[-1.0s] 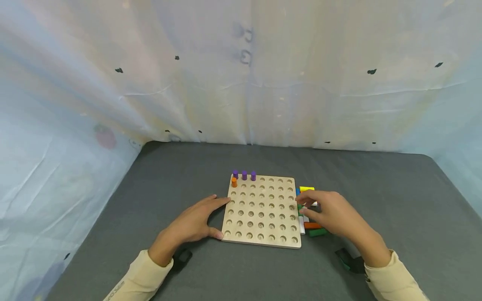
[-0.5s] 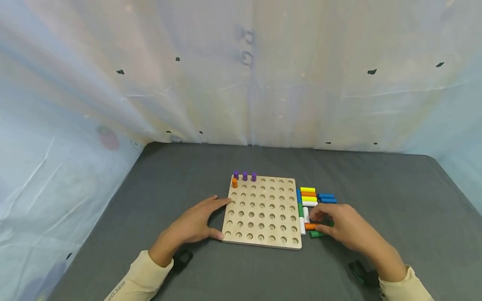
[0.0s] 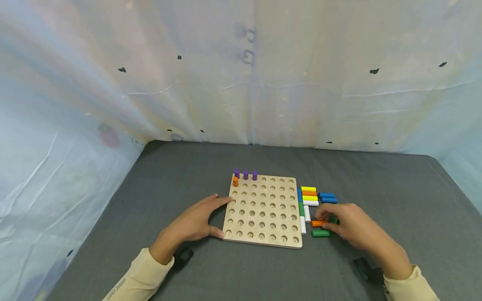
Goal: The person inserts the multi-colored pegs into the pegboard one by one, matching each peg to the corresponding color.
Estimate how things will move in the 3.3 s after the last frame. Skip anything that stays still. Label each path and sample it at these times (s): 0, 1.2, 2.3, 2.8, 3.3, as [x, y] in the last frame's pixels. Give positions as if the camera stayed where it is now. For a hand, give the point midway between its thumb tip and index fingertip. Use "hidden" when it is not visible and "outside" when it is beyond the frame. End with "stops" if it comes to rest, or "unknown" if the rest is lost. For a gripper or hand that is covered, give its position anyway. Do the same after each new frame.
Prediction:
orange peg: [318, 223] [320, 216] [318, 213] [305, 202] [274, 189]
right hand: [316, 226] [314, 220] [314, 217] [300, 205] [271, 192]

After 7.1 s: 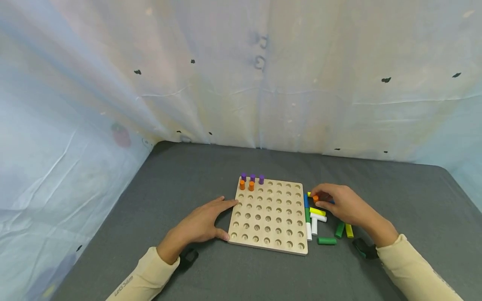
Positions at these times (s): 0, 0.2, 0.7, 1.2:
orange peg: [316, 198] [315, 198] [299, 183] [280, 181]
right hand: [312, 202] [312, 201] [296, 184] [276, 183]

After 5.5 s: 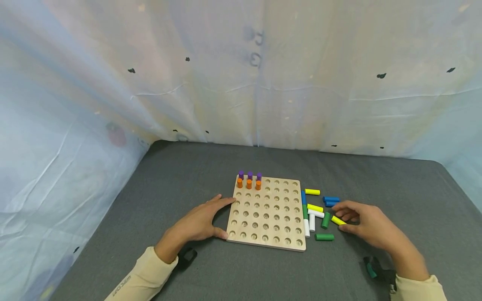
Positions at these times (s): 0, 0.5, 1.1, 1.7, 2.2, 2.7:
yellow peg: [339, 222] [338, 220] [338, 215] [337, 214] [334, 213] [321, 204]
right hand: [333, 222] [332, 222] [332, 217] [333, 217] [330, 215] [316, 207]

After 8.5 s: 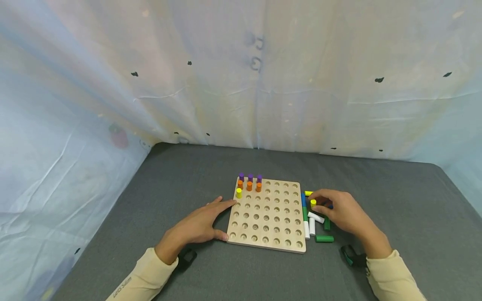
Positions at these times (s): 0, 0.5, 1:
yellow peg: [313, 204] [305, 197] [269, 193]
right hand: [309, 205] [301, 199] [265, 193]

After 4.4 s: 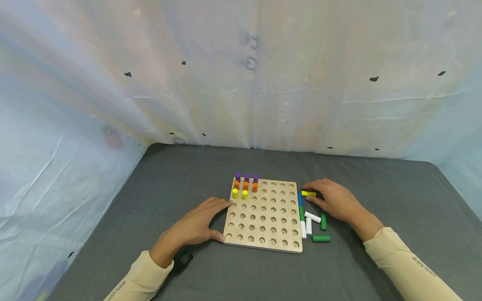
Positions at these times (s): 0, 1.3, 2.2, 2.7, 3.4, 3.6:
yellow peg: [309, 194] [308, 190] [307, 191] [307, 186] [271, 187] [261, 190]
right hand: [303, 195] [302, 190] [304, 190] [303, 186] [268, 189] [258, 190]

